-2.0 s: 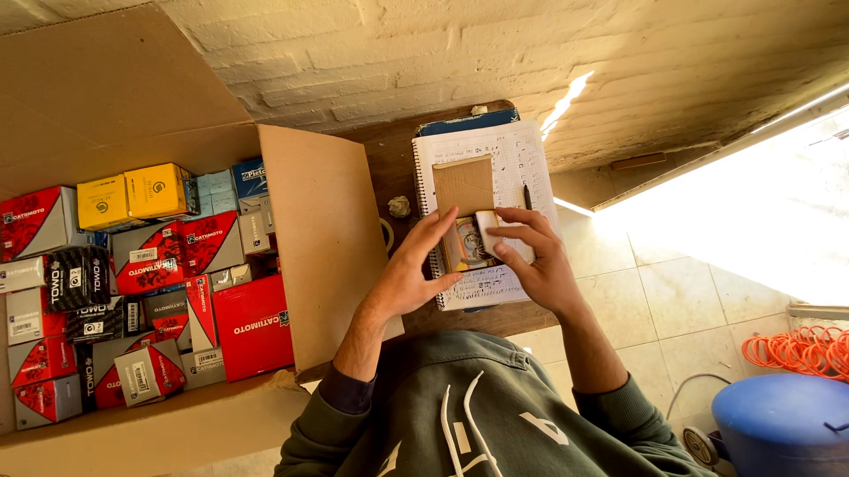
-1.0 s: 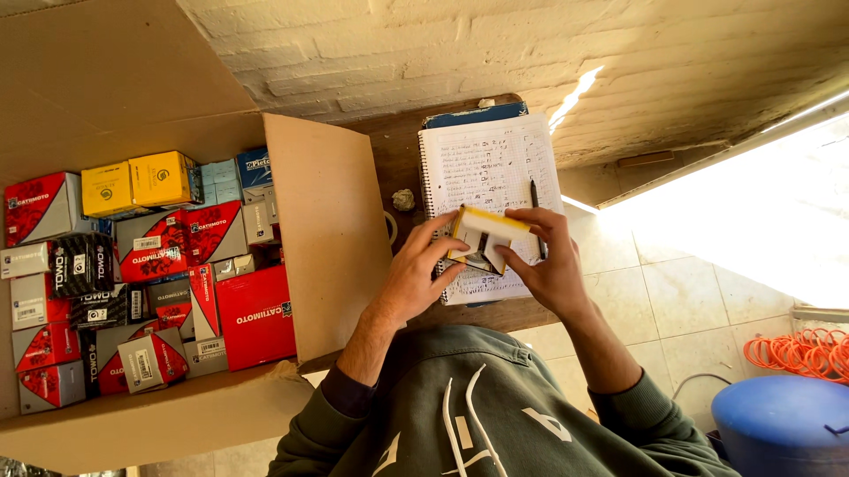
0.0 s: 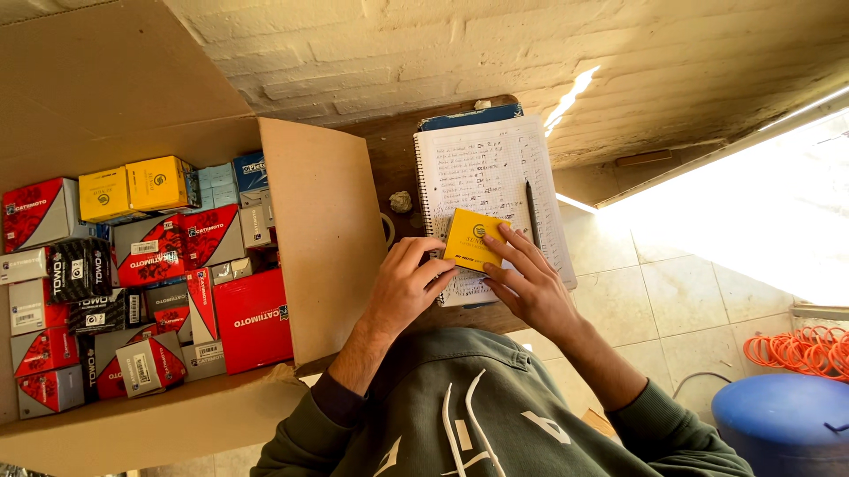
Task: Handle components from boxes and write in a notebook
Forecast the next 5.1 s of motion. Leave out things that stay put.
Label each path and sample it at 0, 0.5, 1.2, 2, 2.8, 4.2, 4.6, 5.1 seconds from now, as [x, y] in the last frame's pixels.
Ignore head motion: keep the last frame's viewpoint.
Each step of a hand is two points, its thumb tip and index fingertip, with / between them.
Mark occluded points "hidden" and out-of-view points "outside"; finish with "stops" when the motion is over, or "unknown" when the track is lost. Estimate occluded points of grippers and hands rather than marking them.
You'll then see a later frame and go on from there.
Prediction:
yellow and black parts box: [475, 241] [478, 243] [428, 234] [434, 265] [430, 262] [367, 208] [359, 213] [362, 214]
black pen: [532, 215] [541, 224] [577, 228] [545, 248] [544, 249] [541, 240] [537, 234] [533, 236]
left hand: [452, 265]/[451, 264] [472, 277]/[456, 260] [403, 232]/[406, 215] [368, 236]/[421, 222] [365, 234]/[416, 217] [328, 179]/[368, 168] stops
right hand: [485, 277]/[484, 271] [543, 207]/[519, 208] [552, 222]/[564, 220] [536, 242]/[528, 233] [537, 241]/[529, 233] [536, 239]/[524, 230] stops

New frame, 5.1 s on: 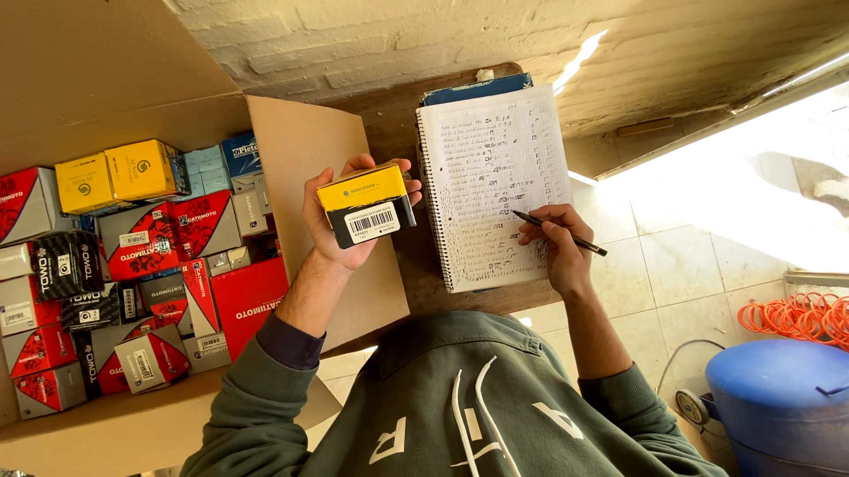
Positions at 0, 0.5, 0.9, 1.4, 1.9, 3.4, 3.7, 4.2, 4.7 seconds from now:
black pen: [558, 232] [558, 232] [559, 232] [559, 232] [559, 232] [489, 188] stops
right hand: [545, 225]/[532, 214] [544, 225]/[532, 214] [544, 225]/[533, 213] [545, 224]/[534, 214] [545, 225]/[535, 215] [455, 187]/[458, 181] stops

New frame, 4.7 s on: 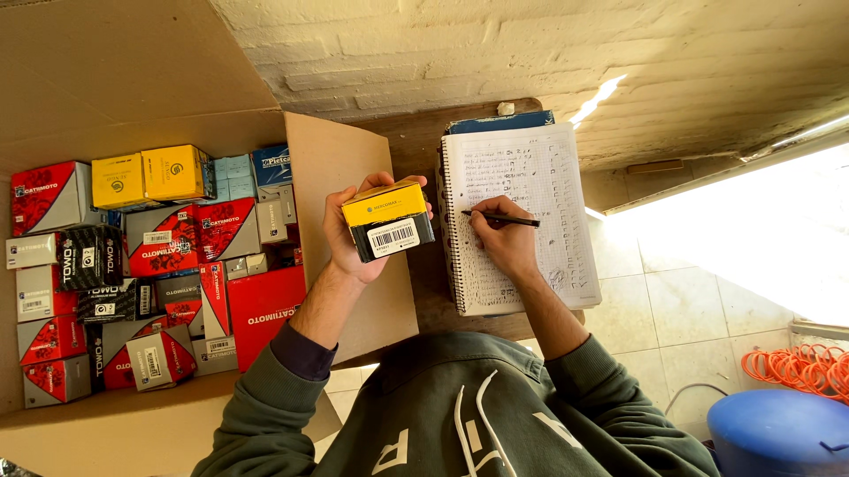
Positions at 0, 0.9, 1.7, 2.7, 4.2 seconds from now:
yellow and black parts box: [389, 220] [410, 217] outside outside outside
left hand: [351, 188]/[385, 177] [390, 198]/[400, 190] outside/[406, 457] outside outside
right hand: [475, 216]/[474, 211] [515, 225]/[513, 202] outside/[404, 449] outside outside

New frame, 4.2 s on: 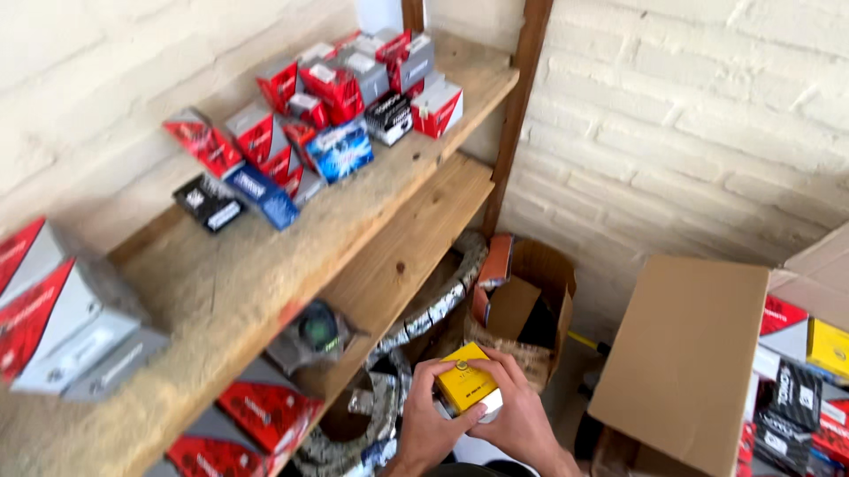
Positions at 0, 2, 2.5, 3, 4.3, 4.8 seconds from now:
yellow and black parts box: [468, 382] [413, 44] [423, 33] [423, 33] hidden hidden
right hand: [464, 423]/[467, 365] [421, 56]/[422, 39] [489, 186]/[491, 184] outside outside outside

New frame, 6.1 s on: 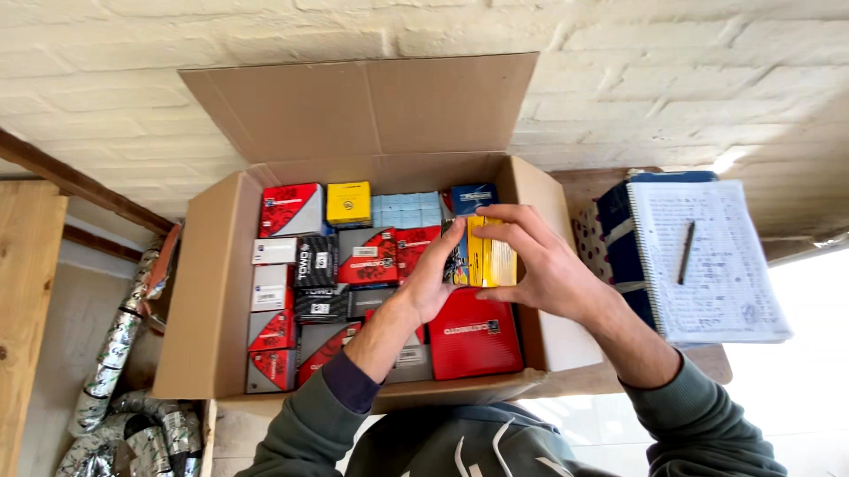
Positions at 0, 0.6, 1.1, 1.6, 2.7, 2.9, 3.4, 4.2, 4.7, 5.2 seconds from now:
yellow and black parts box: [482, 252] [529, 279] [526, 281] [524, 277] [517, 242] [526, 244] [520, 248] [534, 266] [510, 261] [499, 246]
plastic-wrapped metal piston: hidden hidden hidden hidden [530, 241] [538, 246] [527, 251] [543, 263] [518, 260] [510, 244]
left hand: [459, 225]/[482, 229] [513, 242]/[532, 242] [522, 244]/[526, 261] [519, 238]/[528, 259] [464, 233]/[502, 201] [478, 230]/[497, 200] [536, 282]/[518, 200] [494, 238]/[514, 209] [461, 228]/[512, 230] [459, 225]/[477, 186]
right hand: [479, 297]/[475, 234] [530, 312]/[550, 275] [529, 320]/[540, 280] [525, 311]/[535, 276] [542, 297]/[551, 219] [503, 297]/[561, 223] [519, 284]/[538, 229] [529, 311]/[597, 264] [513, 313]/[574, 261] [522, 293]/[550, 237]

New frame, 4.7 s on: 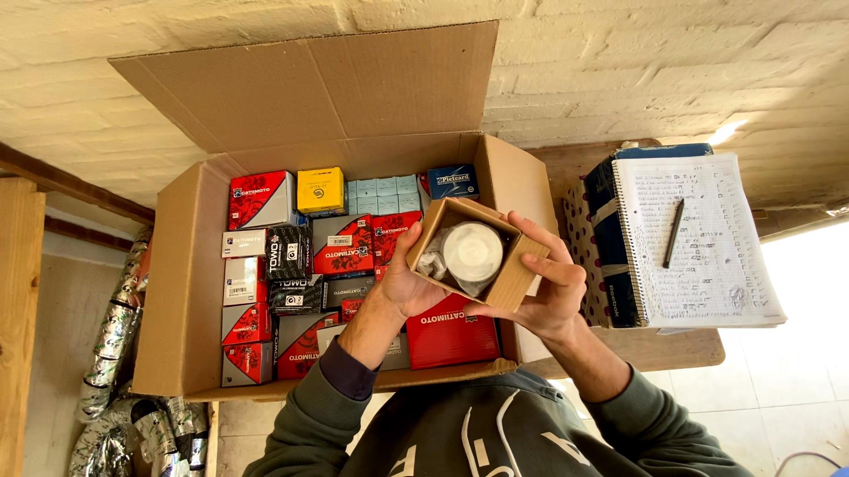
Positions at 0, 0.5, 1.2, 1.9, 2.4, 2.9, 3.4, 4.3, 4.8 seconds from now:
yellow and black parts box: [468, 252] [452, 237] [454, 244] [457, 241] [469, 246] [467, 251] [464, 258] [466, 255] [454, 258]
plastic-wrapped metal piston: [472, 252] [458, 237] [462, 246] [479, 253] [525, 231] [551, 233] [552, 255] [550, 217] [510, 224]
left hand: [416, 219]/[471, 218] [404, 218]/[430, 174] [413, 234]/[421, 180] [425, 233]/[435, 187] [426, 226]/[441, 186] [421, 232]/[437, 187] [417, 241]/[437, 187] [418, 232]/[439, 187] [417, 230]/[438, 191]
right hand: [463, 309]/[523, 255] [466, 291]/[497, 230] [468, 271]/[463, 225] [483, 294]/[480, 222] [558, 267]/[500, 195] [578, 280]/[537, 188] [554, 210]/[506, 209] [598, 236]/[548, 185] [489, 255]/[552, 181]

